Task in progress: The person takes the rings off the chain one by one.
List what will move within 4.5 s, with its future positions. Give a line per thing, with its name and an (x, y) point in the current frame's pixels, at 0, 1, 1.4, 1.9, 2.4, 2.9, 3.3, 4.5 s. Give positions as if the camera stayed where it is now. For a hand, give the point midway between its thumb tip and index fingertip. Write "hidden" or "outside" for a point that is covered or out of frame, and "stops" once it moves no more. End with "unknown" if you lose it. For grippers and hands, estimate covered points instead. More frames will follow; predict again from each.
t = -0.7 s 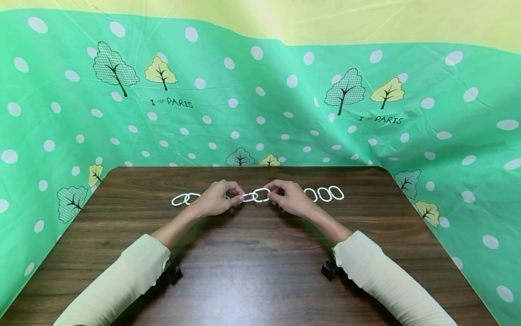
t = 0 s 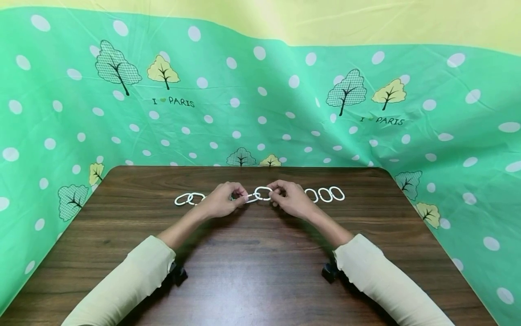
white plastic chain: (215, 198) (224, 198) (228, 198) (232, 198) stops
white oval plastic ring: (264, 193) (269, 190) (270, 187) (272, 184) (273, 182) (272, 180) (276, 180) (294, 189)
white oval plastic ring: (252, 197) (260, 193) (264, 191) (268, 190) stops
left hand: (255, 200) (264, 195) (268, 193) (271, 191) (271, 191) (270, 189) stops
right hand: (277, 192) (282, 192) (283, 191) (284, 187) (284, 185) (284, 184) (288, 182) (308, 188)

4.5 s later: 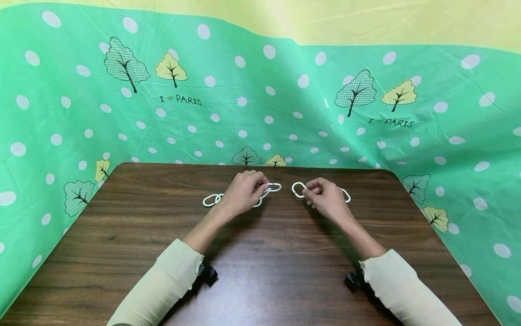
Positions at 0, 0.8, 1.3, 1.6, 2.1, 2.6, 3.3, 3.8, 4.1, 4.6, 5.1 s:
left hand: (275, 187) (276, 188) (277, 189) (275, 187) (275, 187) (275, 186) (274, 186) (274, 190) (272, 197) stops
right hand: (314, 189) (313, 200) (310, 207) (312, 205) (305, 198) (290, 194) (288, 189) (289, 188) stops

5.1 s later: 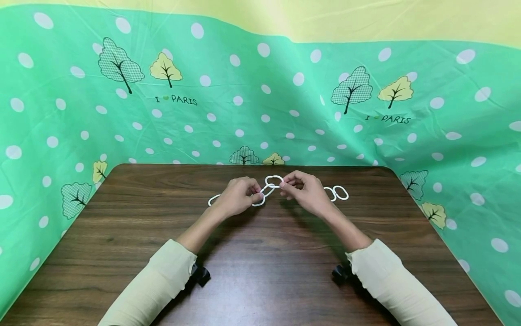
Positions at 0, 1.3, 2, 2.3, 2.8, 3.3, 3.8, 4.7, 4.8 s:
white plastic chain: (241, 197) (242, 198) (244, 199) (245, 199) (247, 202) (251, 205) stops
white oval plastic ring: (274, 181) (275, 188) (274, 191) (275, 191) (277, 192) (281, 189) (286, 192) stops
white oval plastic ring: (267, 190) (268, 193) (269, 196) (270, 197) (272, 200) stops

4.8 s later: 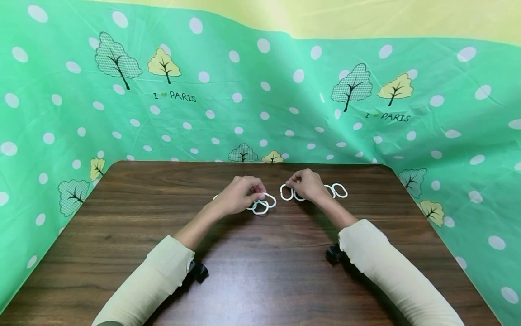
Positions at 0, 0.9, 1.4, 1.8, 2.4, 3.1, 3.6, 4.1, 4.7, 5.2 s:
right hand: (296, 185) (288, 191) (285, 199) (283, 199) (283, 198) (284, 197) (285, 197) (285, 194) (280, 190) (275, 190)

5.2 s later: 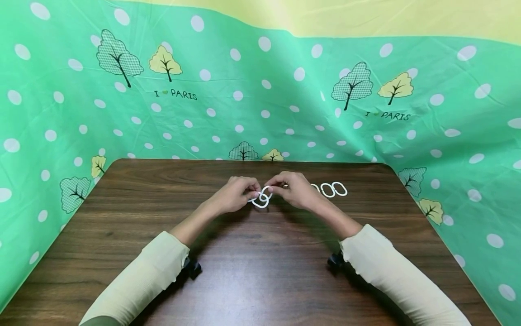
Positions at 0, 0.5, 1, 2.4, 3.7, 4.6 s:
white oval plastic ring: (267, 193) (268, 192) (267, 192) (268, 192) (275, 185) (274, 193)
right hand: (275, 188) (273, 187) (272, 187) (275, 187) (284, 177) (280, 186)

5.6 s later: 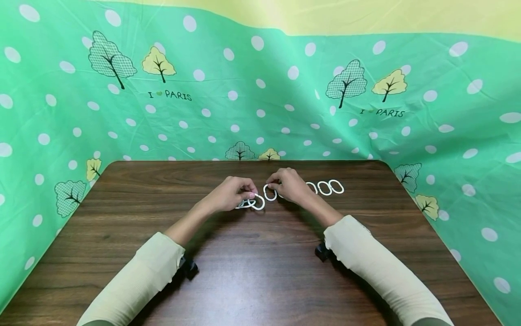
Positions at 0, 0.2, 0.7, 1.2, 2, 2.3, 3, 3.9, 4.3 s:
right hand: (274, 185) (274, 183) (277, 186) (277, 192) stops

